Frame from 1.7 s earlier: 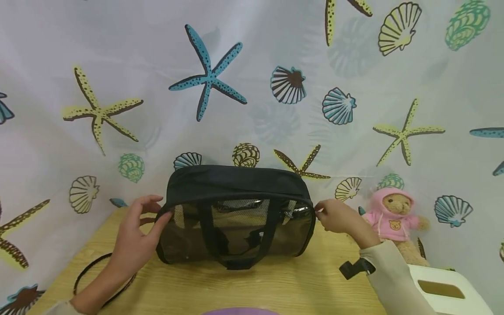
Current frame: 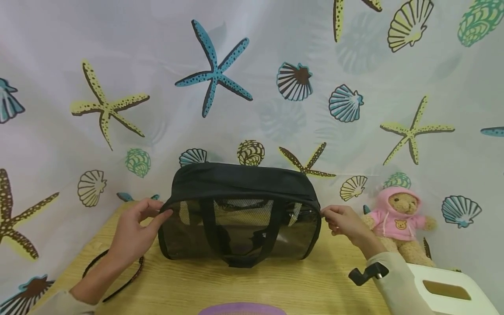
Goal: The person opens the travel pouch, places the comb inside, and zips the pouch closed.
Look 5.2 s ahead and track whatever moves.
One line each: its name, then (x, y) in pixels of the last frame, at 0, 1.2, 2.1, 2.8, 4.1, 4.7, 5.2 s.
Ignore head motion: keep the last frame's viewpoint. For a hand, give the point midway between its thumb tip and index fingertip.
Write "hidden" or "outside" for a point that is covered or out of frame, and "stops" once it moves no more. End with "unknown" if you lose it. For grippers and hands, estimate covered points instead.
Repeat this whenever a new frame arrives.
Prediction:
right hand: (301, 209) (300, 197) (293, 190) (283, 188) (267, 186) (256, 184) (249, 183)

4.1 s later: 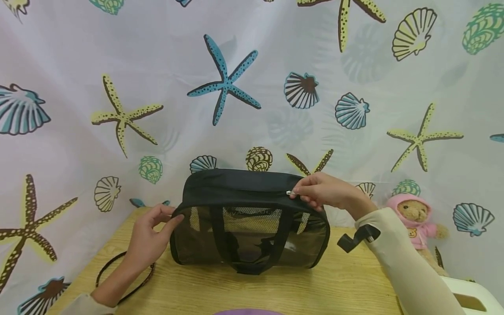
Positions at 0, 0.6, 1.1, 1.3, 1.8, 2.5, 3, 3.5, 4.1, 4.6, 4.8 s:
right hand: (276, 191) (265, 189) (258, 188) (255, 187) (246, 186) (238, 184) (228, 183) (218, 183) (206, 185) (198, 186) (197, 185)

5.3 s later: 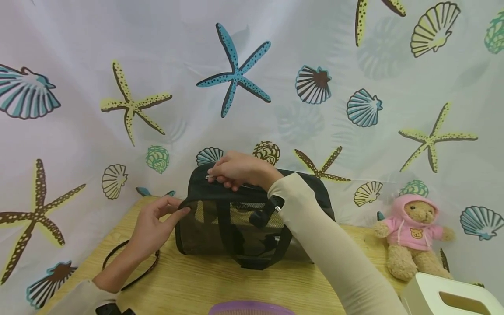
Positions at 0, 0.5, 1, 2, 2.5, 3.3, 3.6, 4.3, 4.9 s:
left hand: (183, 204) (184, 203) (182, 204) (217, 182) (223, 185) stops
right hand: (201, 177) (195, 177) (202, 183) (222, 190) (225, 191) (241, 190) (254, 190) (278, 192) (290, 195)

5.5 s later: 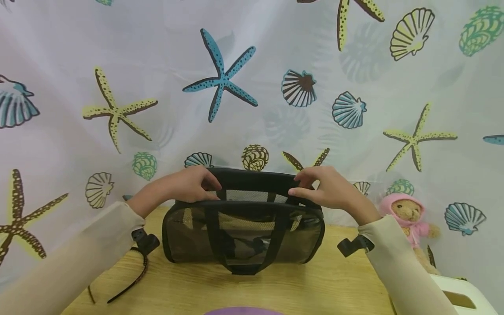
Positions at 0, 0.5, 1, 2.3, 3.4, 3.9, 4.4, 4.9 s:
purple comb: (243, 312) (243, 312) (243, 312) (245, 307) (249, 304) (256, 271) (263, 195) (258, 182)
right hand: (275, 186) (267, 251) (253, 291) (247, 289) (250, 283) (263, 252) (267, 191) (260, 178)

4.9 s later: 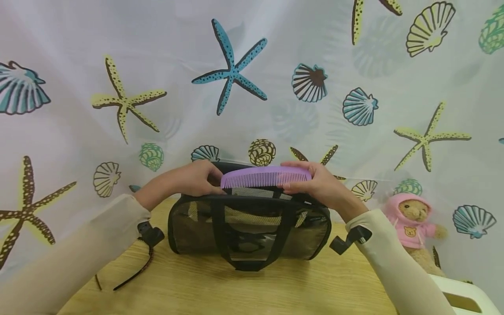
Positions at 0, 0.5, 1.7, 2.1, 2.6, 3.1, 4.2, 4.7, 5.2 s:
purple comb: (266, 178) (265, 183) (261, 201) (258, 203) (259, 205) (251, 213) (256, 239) stops
right hand: (267, 173) (266, 178) (264, 187) (262, 187) (260, 186) (257, 190) (257, 191) (262, 185) (255, 182)

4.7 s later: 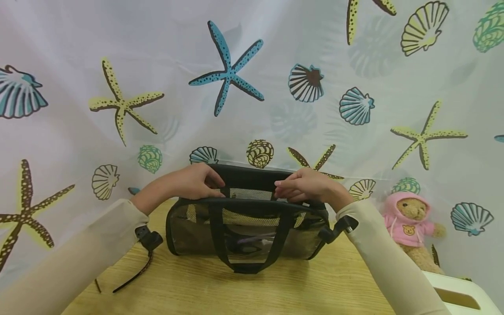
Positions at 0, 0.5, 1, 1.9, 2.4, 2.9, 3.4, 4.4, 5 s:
left hand: (214, 189) (207, 182) (177, 200) (176, 202) stops
right hand: (260, 185) (253, 182) (220, 177) (195, 186) (194, 182) (200, 181) (207, 178) (236, 178) (250, 178)

